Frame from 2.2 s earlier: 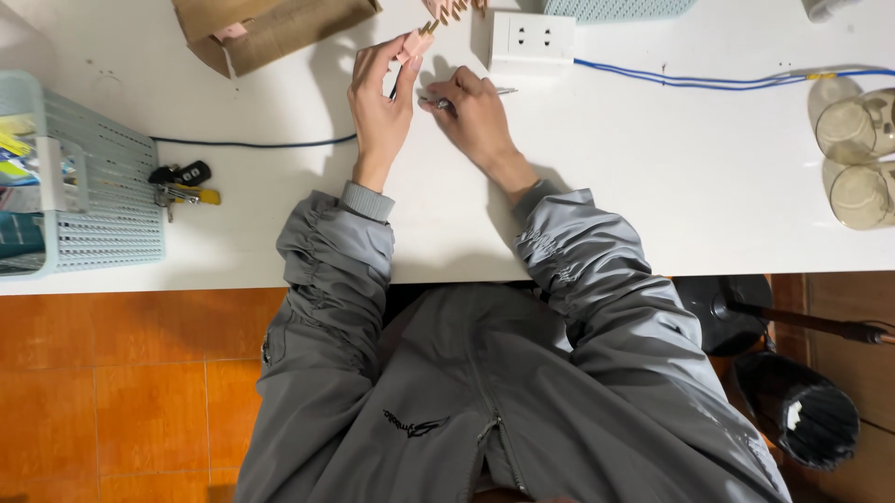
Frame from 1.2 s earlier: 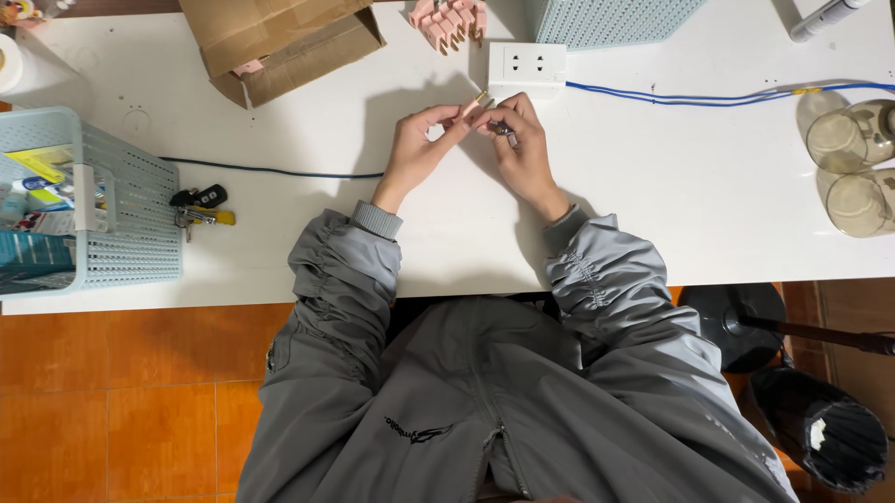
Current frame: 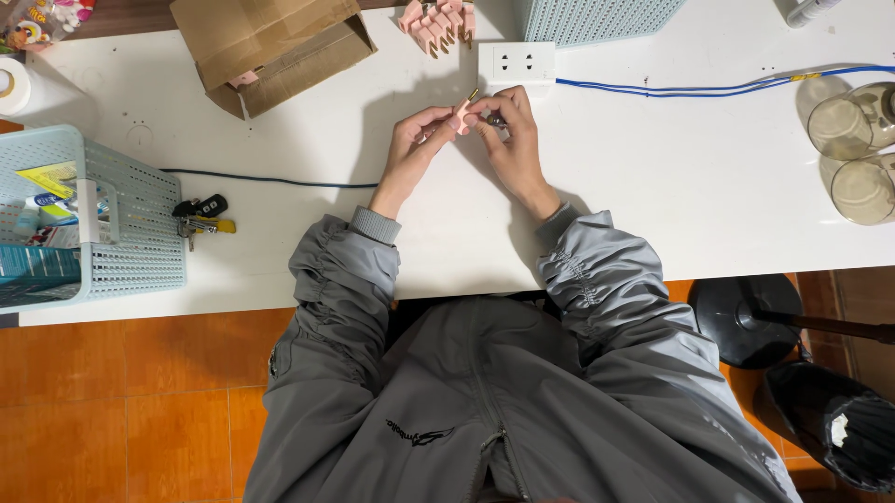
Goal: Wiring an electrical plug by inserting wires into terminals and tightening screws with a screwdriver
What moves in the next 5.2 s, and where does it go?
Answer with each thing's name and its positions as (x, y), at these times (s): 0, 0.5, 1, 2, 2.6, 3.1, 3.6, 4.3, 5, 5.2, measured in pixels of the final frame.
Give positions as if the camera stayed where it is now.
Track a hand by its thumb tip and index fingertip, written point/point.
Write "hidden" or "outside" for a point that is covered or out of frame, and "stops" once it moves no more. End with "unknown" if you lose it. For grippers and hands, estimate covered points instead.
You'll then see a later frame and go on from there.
pink two-pin plug with dark blue cord: (463, 115) (464, 104) (440, 92) (433, 92) (440, 94) (443, 95) (437, 89) (438, 93) stops
clear tester screwdriver: (495, 122) (522, 103) (494, 104) (483, 119) (485, 109) (488, 111) stops
left hand: (456, 119)/(466, 113) (452, 112)/(460, 104) (431, 102)/(435, 92) (425, 103)/(429, 89) (437, 108)/(437, 97) (440, 109)/(437, 100) (435, 106)/(430, 95) (437, 108)/(432, 99) stops
right hand: (472, 117)/(472, 110) (514, 92)/(499, 88) (492, 114)/(500, 93) (482, 124)/(484, 113) (492, 114)/(490, 104) (489, 118)/(498, 114) (490, 117)/(481, 105) (488, 116)/(485, 111) (488, 116)/(488, 115) (480, 123)/(493, 117)

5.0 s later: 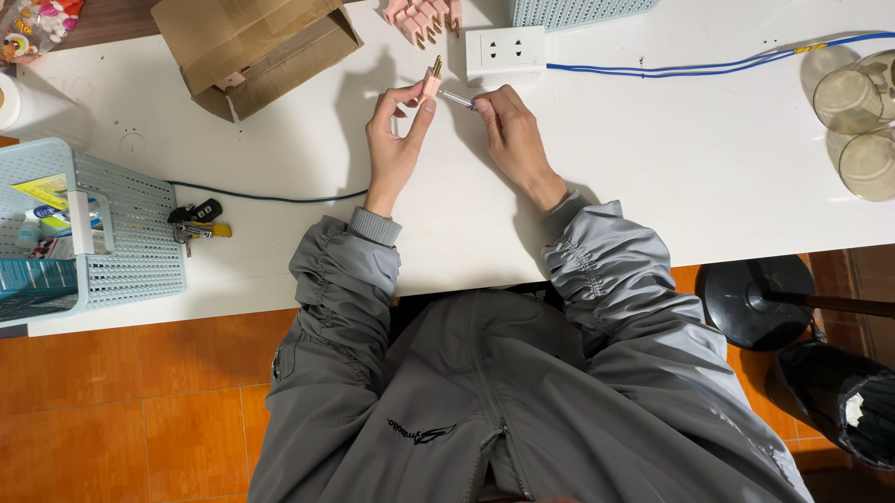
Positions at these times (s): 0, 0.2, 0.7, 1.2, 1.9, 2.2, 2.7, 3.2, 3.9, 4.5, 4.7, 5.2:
pink two-pin plug with dark blue cord: (431, 85) (429, 86) (428, 86) (427, 85) (427, 84) (426, 84) (426, 83) (425, 83) (420, 86) (445, 98) (455, 113) (460, 116)
left hand: (429, 103)/(423, 95) (427, 102)/(421, 94) (427, 102)/(421, 94) (426, 101)/(420, 93) (426, 101)/(420, 92) (425, 100)/(420, 93) (426, 100)/(419, 91) (421, 100)/(417, 95) (415, 100)/(415, 97) (426, 116)/(437, 108) (425, 121)/(448, 112) (434, 126)/(450, 115)
right hand: (477, 106)/(477, 105) (470, 113)/(483, 107) (473, 112)/(481, 105) (473, 112)/(480, 104) (477, 105)/(474, 103) (471, 113)/(479, 106) (471, 111)/(477, 100) (471, 110)/(472, 104) (463, 116)/(464, 123) (474, 111)/(473, 104) (474, 113)/(468, 97) (480, 78)/(504, 30)

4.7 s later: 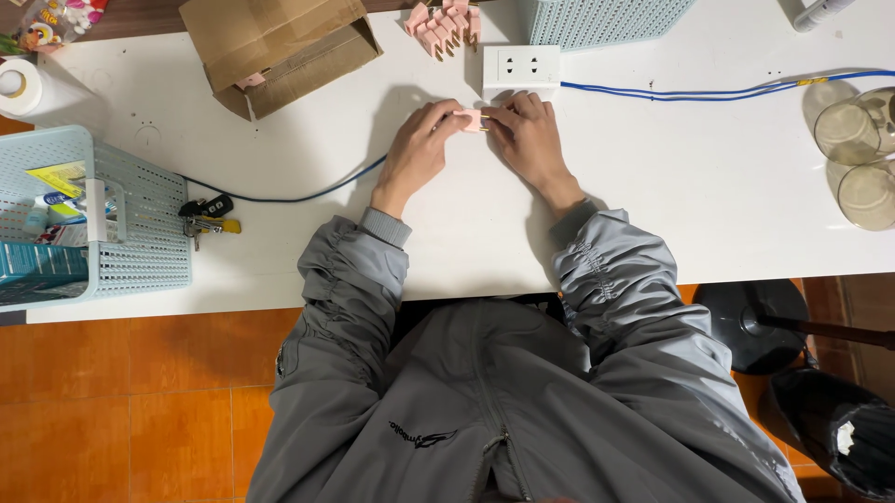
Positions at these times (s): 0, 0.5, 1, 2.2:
white socket box with blue wires: (522, 67) (520, 67) (522, 77) (490, 157)
left hand: (440, 128)/(464, 121) (450, 133)/(466, 124) (454, 127)/(460, 123) (471, 156)/(484, 138)
right hand: (488, 123)/(483, 108) (496, 90)/(522, 45) (495, 104)/(526, 51) (459, 189)/(472, 119)

